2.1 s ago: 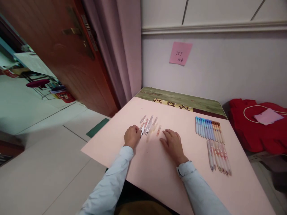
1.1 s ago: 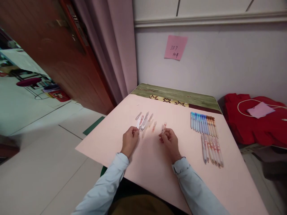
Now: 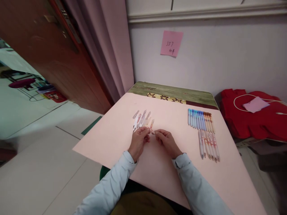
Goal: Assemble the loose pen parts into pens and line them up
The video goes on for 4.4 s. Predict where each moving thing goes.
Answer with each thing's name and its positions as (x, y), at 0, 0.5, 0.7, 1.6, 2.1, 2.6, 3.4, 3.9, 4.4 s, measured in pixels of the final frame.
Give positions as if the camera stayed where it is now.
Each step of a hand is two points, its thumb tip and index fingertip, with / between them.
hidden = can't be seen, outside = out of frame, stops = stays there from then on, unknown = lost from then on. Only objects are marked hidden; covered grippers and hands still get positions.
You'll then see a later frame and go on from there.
peach patterned pen barrel: (152, 131) (157, 130) (157, 131) (160, 129) (164, 126) (164, 126) (157, 130) (138, 124) (127, 127)
white pen refill with dark tip: (135, 126) (135, 126) (135, 126) (137, 124) (151, 136) (155, 141) (157, 143) (147, 131) (134, 130)
left hand: (150, 130)/(149, 131) (131, 128)/(130, 128) (132, 125)/(132, 126) (136, 125)/(135, 127) (152, 135)/(151, 137) (157, 141)/(155, 143) (160, 139)/(157, 139) (148, 128)/(148, 129) (132, 128)/(133, 129)
right hand: (155, 132)/(154, 136) (158, 131)/(158, 130) (159, 130)/(159, 132) (160, 129)/(161, 131) (164, 126)/(162, 129) (164, 126)/(162, 128) (157, 132)/(157, 136) (155, 134)/(155, 140) (151, 138)/(151, 141)

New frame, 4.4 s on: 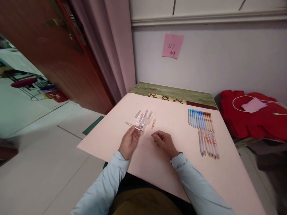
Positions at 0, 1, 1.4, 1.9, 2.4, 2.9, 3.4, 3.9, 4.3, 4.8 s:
peach patterned pen barrel: (130, 125) (120, 123) (122, 123) (124, 123) (123, 124) (121, 124) (123, 124) (123, 124) (124, 124) (128, 126)
white pen refill with dark tip: (137, 128) (127, 125) (130, 124) (132, 125) (132, 124) (127, 125) (132, 127) (132, 126) (132, 127) (135, 129)
translucent beige pen grip section: hidden (144, 128) (153, 127) (146, 128) (146, 129) (147, 132) (146, 131) (145, 131) (144, 131) (143, 133)
left hand: (135, 126)/(135, 127) (124, 124)/(125, 123) (129, 125)/(130, 124) (132, 125)/(133, 124) (132, 125)/(132, 124) (126, 125)/(126, 124) (131, 126)/(132, 126) (131, 126)/(132, 125) (132, 127)/(134, 127) (136, 131)/(138, 129)
right hand: (154, 135)/(153, 138) (145, 132)/(143, 134) (153, 128)/(156, 124) (148, 129)/(152, 128) (149, 130)/(152, 129) (150, 134)/(151, 133) (148, 133)/(151, 130) (149, 133)/(151, 131) (146, 134)/(149, 132) (147, 131)/(145, 137)

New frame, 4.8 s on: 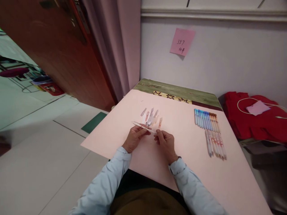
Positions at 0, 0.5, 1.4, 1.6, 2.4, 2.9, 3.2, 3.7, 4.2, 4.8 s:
peach patterned pen barrel: (137, 124) (139, 124) (139, 124) (140, 123) (140, 126) (140, 128) (141, 128) (165, 126) (205, 136) (203, 135)
translucent beige pen grip section: (152, 132) (153, 133) (151, 133) (152, 132) (151, 133) (152, 134) (151, 134) (169, 136) hidden hidden
left hand: (146, 129)/(147, 128) (147, 130)/(147, 128) (146, 130)/(147, 129) (146, 129)/(147, 127) (144, 128)/(144, 127) (146, 130)/(145, 128) (146, 130)/(145, 128) (149, 128)/(149, 125) (148, 128)/(149, 126) (137, 124)/(137, 124)
right hand: (158, 130)/(155, 136) (157, 132)/(154, 138) (153, 136)/(153, 135) (154, 134)/(155, 135) (155, 135)/(155, 137) (154, 136)/(153, 136) (153, 136)/(153, 139) (173, 138)/(171, 137) (206, 144)/(208, 146) (182, 135)/(185, 139)

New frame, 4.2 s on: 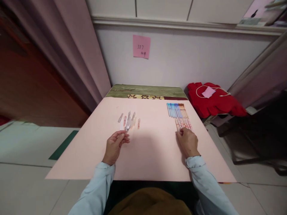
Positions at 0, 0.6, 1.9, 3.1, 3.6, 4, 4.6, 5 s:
pink patterned pen barrel: (125, 121) (125, 121) (124, 118) (107, 131) (107, 131) (107, 131) (107, 129) (105, 131)
left hand: (124, 134)/(126, 132) (112, 133)/(112, 134) (125, 121)/(123, 121) (107, 129)/(107, 133) (107, 131)/(108, 133) (108, 131)/(108, 132) (108, 131)/(109, 130) (105, 131)/(107, 131)
right hand: (179, 132)/(181, 133) (157, 131)/(160, 133) (142, 123)/(141, 125) (129, 134)/(127, 126) (131, 133)/(131, 127) (123, 135)/(123, 127) (130, 130)/(127, 128) (128, 131)/(126, 129)

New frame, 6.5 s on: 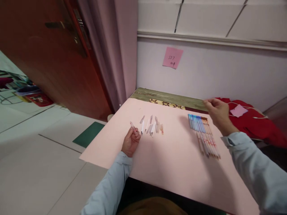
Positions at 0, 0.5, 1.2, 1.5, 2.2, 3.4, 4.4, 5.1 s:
right hand: (202, 102)/(201, 104) (176, 124)/(175, 126) (161, 130)/(159, 126) (163, 129)/(162, 128) (146, 128)/(147, 129) (141, 130)/(142, 131) (142, 128)/(141, 129) (145, 128)/(144, 129)

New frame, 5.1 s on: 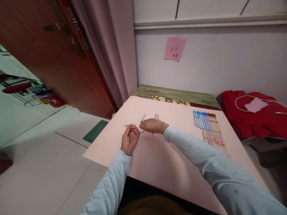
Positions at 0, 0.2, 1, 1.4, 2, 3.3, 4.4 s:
pink patterned pen barrel: (128, 126) (129, 126) (143, 126) (149, 126) (149, 126) (149, 126) hidden
white pen refill with dark tip: hidden (155, 121) (180, 127) (181, 124) (183, 123) (183, 129) (171, 142)
pale cream pen barrel: (160, 125) (160, 125) (160, 125) (160, 125) (160, 124) (150, 131) (151, 132)
left hand: (130, 125)/(131, 127) (132, 126)/(133, 126) (149, 124)/(145, 131) (166, 129)/(163, 132) (162, 124)/(162, 125) (155, 133)/(152, 129) (155, 134)/(154, 130)
right hand: (144, 127)/(144, 128) (161, 120)/(158, 119) (185, 123)/(183, 126) (187, 122)/(186, 124) (188, 122)/(186, 124) (186, 124)/(184, 127) (169, 134)/(166, 136)

